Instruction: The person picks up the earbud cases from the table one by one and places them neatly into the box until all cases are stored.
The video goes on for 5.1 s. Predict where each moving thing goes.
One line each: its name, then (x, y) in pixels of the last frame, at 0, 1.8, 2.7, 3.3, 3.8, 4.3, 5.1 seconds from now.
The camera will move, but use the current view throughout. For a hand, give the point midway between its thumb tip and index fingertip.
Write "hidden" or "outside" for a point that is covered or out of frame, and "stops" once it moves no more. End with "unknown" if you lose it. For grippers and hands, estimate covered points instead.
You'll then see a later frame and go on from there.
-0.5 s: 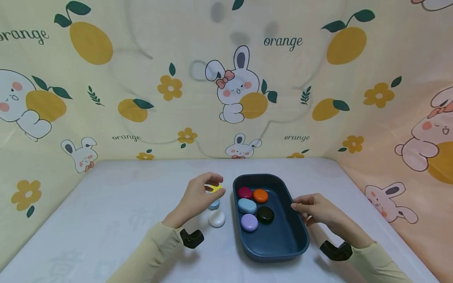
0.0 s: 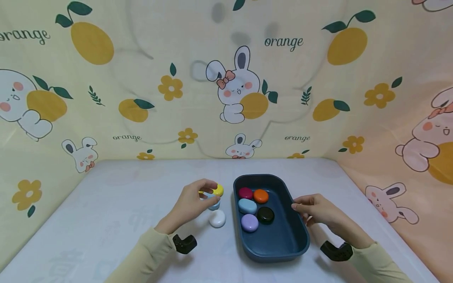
left hand: (223, 192) (220, 212) (223, 215) (223, 217) stops

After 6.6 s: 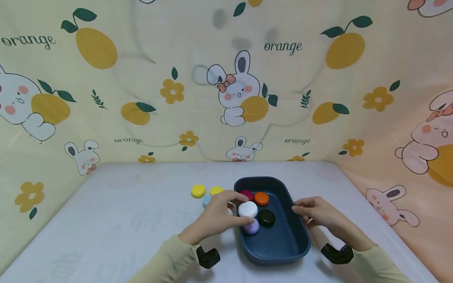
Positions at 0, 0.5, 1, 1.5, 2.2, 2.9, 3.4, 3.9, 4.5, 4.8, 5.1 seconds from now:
round white earbud case: (248, 210) (257, 222) (266, 248) stops
left hand: (255, 211) (263, 222) (261, 220) (219, 188) (202, 185) (203, 190) (204, 190) (204, 190) (205, 191) (204, 191) (203, 188)

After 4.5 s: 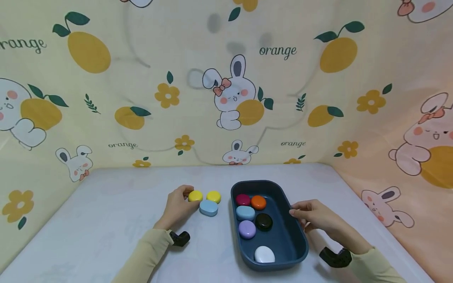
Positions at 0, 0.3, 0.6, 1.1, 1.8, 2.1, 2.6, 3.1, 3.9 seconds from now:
round yellow earbud case: (195, 197) (196, 196) (193, 194) (196, 186) (203, 184) (204, 185) (210, 187) (234, 199) (257, 221)
left hand: (201, 195) (201, 195) (199, 192) (202, 185) (209, 183) (211, 184) (217, 186) (241, 198) (264, 219)

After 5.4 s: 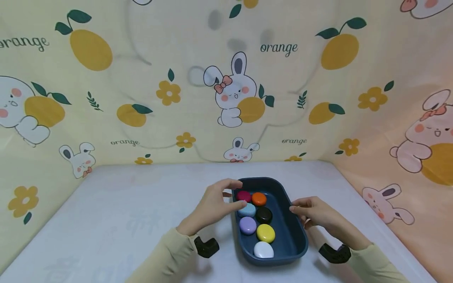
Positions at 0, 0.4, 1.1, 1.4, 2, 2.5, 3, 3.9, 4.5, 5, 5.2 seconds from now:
oval light blue earbud case: (211, 204) (211, 204) (211, 204) (211, 204) (209, 204) (209, 205) (211, 199) (228, 190) (253, 223) (257, 232) (248, 243)
left hand: (249, 194) (216, 185) (215, 195) (215, 197) (216, 202) (218, 206) (218, 199) (236, 190) (263, 223) (266, 228) (262, 218)

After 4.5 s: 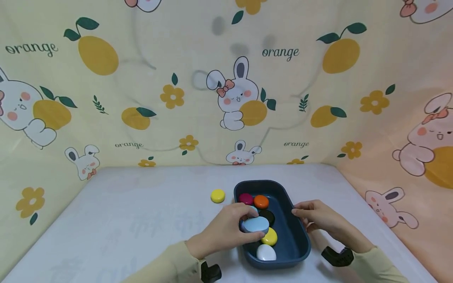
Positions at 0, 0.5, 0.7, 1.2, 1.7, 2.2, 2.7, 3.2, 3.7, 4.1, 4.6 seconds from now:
oval light blue earbud case: (255, 226) (259, 234) (251, 245) stops
left hand: (265, 225) (268, 230) (264, 220) (243, 196) (217, 189) (221, 191) (222, 190) (223, 190) (224, 191) stops

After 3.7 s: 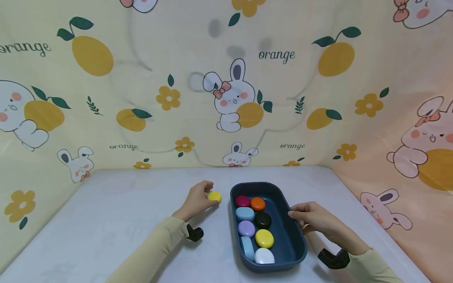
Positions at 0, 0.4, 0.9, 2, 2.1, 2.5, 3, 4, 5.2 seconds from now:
round yellow earbud case: (214, 197) (214, 197) (213, 197) (220, 190) (226, 192) (249, 207) (264, 220) (279, 245) (288, 257)
left hand: (221, 193) (221, 196) (219, 196) (228, 189) (233, 190) (256, 206) (272, 218) (289, 244) unknown

